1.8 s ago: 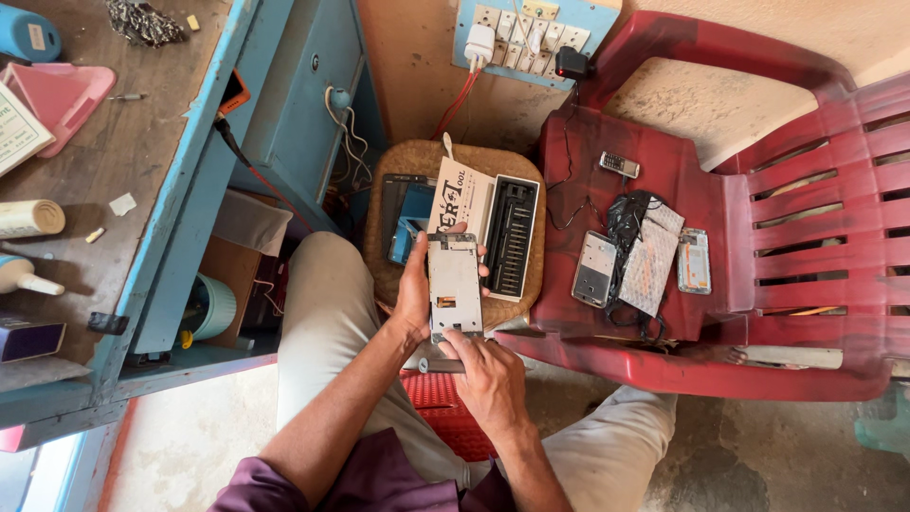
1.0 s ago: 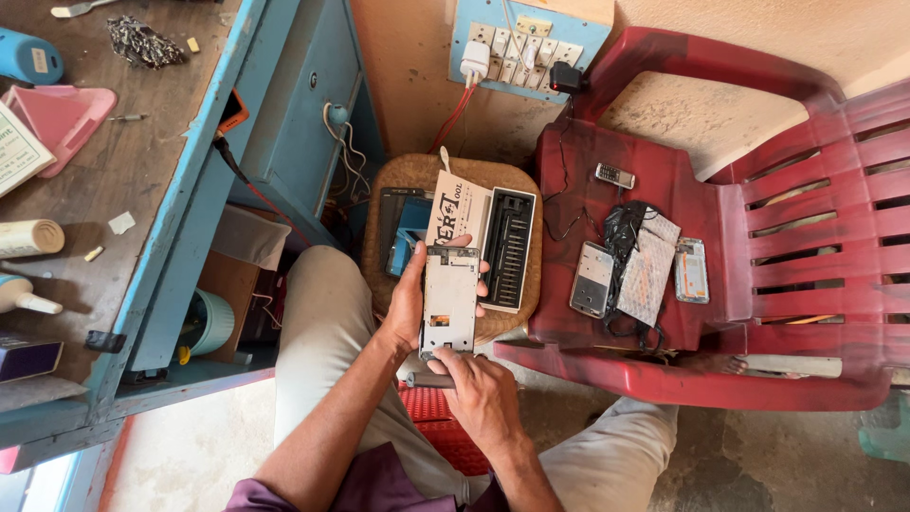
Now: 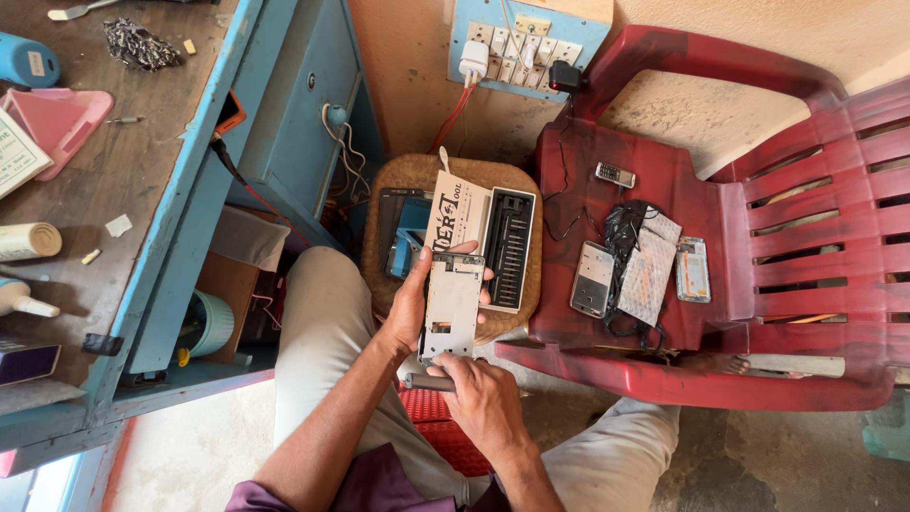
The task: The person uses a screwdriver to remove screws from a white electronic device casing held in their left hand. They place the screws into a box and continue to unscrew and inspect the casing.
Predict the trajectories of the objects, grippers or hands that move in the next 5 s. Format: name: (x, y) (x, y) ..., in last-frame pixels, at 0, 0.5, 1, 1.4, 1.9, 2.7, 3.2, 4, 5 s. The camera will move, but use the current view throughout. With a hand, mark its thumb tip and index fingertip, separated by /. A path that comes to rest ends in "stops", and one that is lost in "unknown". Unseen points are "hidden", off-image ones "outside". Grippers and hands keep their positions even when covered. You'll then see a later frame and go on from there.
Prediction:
grey pen screwdriver: (442, 383) (462, 362) (443, 390) (440, 393) (440, 388) (439, 388) (439, 386) (441, 383) (581, 335)
left hand: (423, 247)/(475, 241) (421, 245)/(474, 239) (416, 241)/(470, 236) (422, 244)/(475, 240) (420, 244)/(472, 240) (420, 244)/(473, 241) (422, 245)/(473, 241) (423, 247)/(474, 241) (433, 252)/(466, 260)
right hand: (433, 373)/(442, 363) (441, 371)/(457, 334) (431, 371)/(439, 351) (426, 375)/(437, 355) (430, 384)/(440, 356) (432, 390)/(440, 356) (436, 391)/(439, 356) (428, 377)/(438, 354) (615, 323)/(578, 329)

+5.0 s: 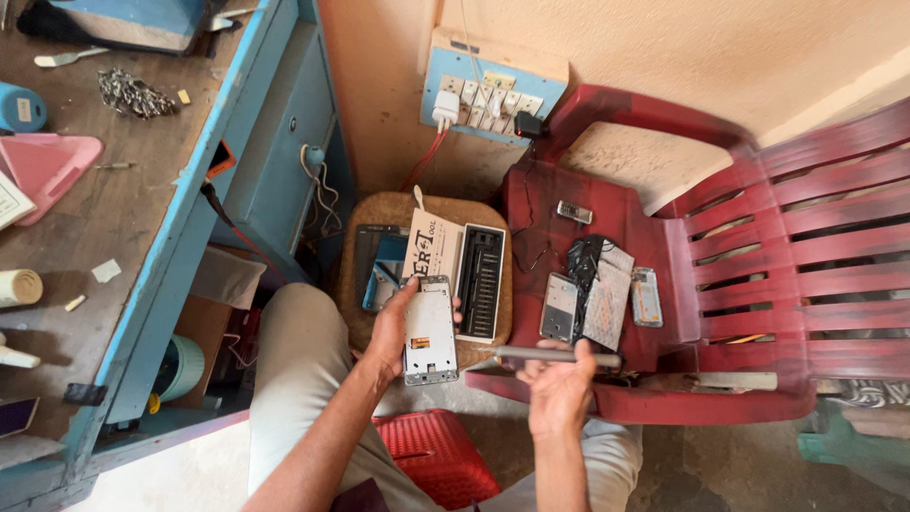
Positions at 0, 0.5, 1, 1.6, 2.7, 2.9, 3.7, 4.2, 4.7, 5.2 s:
white phone casing: (429, 331) (422, 322) (418, 321) (434, 306) (466, 287) (454, 298) (407, 290) (408, 290) (412, 292) (421, 298)
grey pen screwdriver: (555, 356) (472, 292) (456, 268) stops
thin small metal tool: hidden hidden hidden hidden outside (840, 359) (477, 337) (437, 332) (487, 322) (509, 289)
left hand: (414, 280)/(446, 286) (395, 276)/(419, 282) (396, 274)/(419, 279) (417, 288)/(420, 278) (448, 318)/(451, 287) (454, 336)/(468, 299) (415, 304)/(431, 270) (411, 306)/(430, 285) (416, 307)/(433, 278) (426, 312)/(444, 289)
right hand: (586, 343)/(552, 350) (463, 308)/(462, 285) (464, 303)/(444, 283) outside outside (675, 325)/(662, 318) (481, 338)/(480, 328) (434, 342)/(440, 330) (487, 323)/(488, 318) (510, 290)/(511, 282)

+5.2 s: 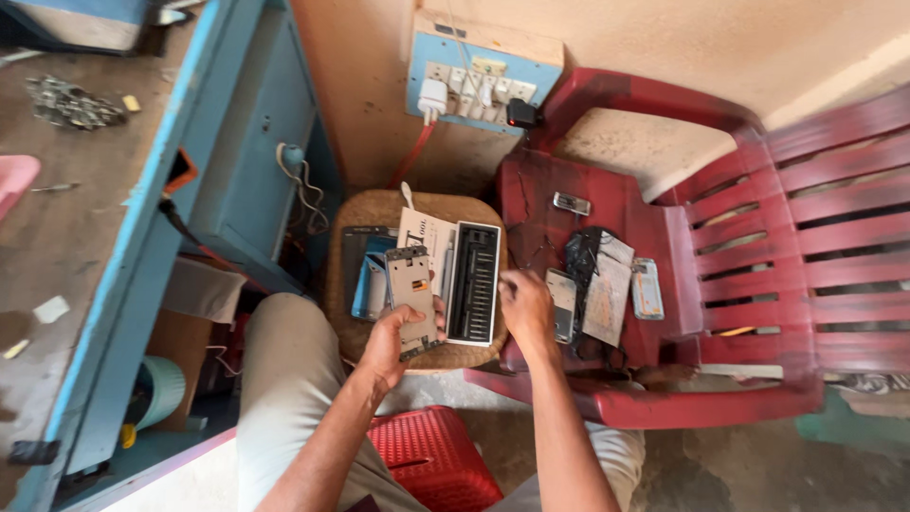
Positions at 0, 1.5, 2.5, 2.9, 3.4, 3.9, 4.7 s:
white phone casing: (412, 300) (419, 299) (418, 301) (419, 302) (419, 295) (430, 308) (433, 304)
thin small metal tool: (503, 283) (495, 323) (492, 314) (480, 315) (485, 302) (479, 329) (488, 319)
left hand: (419, 316)/(436, 289) (424, 294)/(447, 302) (423, 304)/(445, 305) (425, 304)/(443, 290) (427, 300)/(445, 292) (437, 307)/(445, 298) (437, 305)/(451, 291)
right hand: (505, 285)/(506, 276) (492, 323)/(491, 311) (491, 317)/(488, 316) (482, 316)/(480, 314) (485, 303)/(486, 302) (476, 332)/(482, 329) (497, 322)/(492, 308)

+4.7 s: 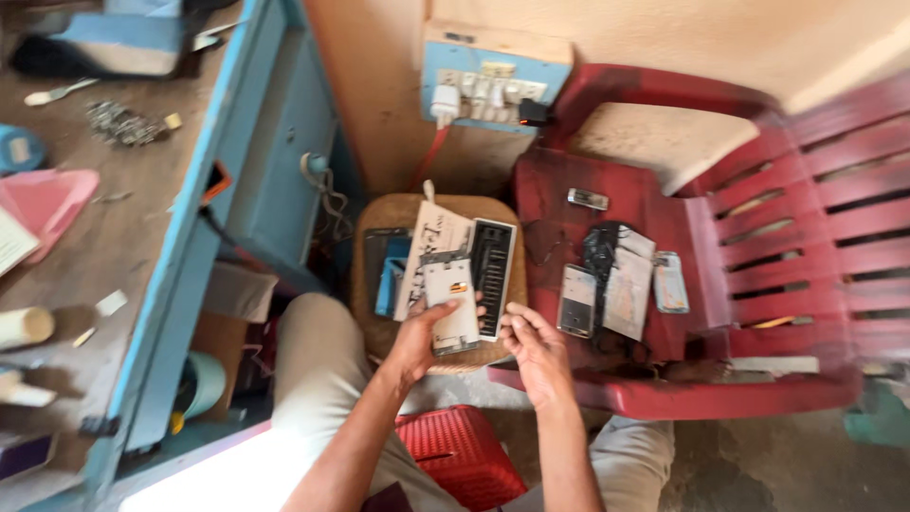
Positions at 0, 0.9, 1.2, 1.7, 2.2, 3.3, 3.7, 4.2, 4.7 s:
thin small metal tool: (508, 319) (501, 324) (495, 327) (455, 350) stops
left hand: (456, 304)/(470, 290) (449, 303)/(475, 295) (445, 298)/(480, 296) (426, 282)/(468, 280) stops
right hand: (517, 321)/(511, 307) (519, 330)/(508, 316) (513, 329)/(505, 320) (458, 354)/(458, 345) (452, 351)/(452, 342) stops

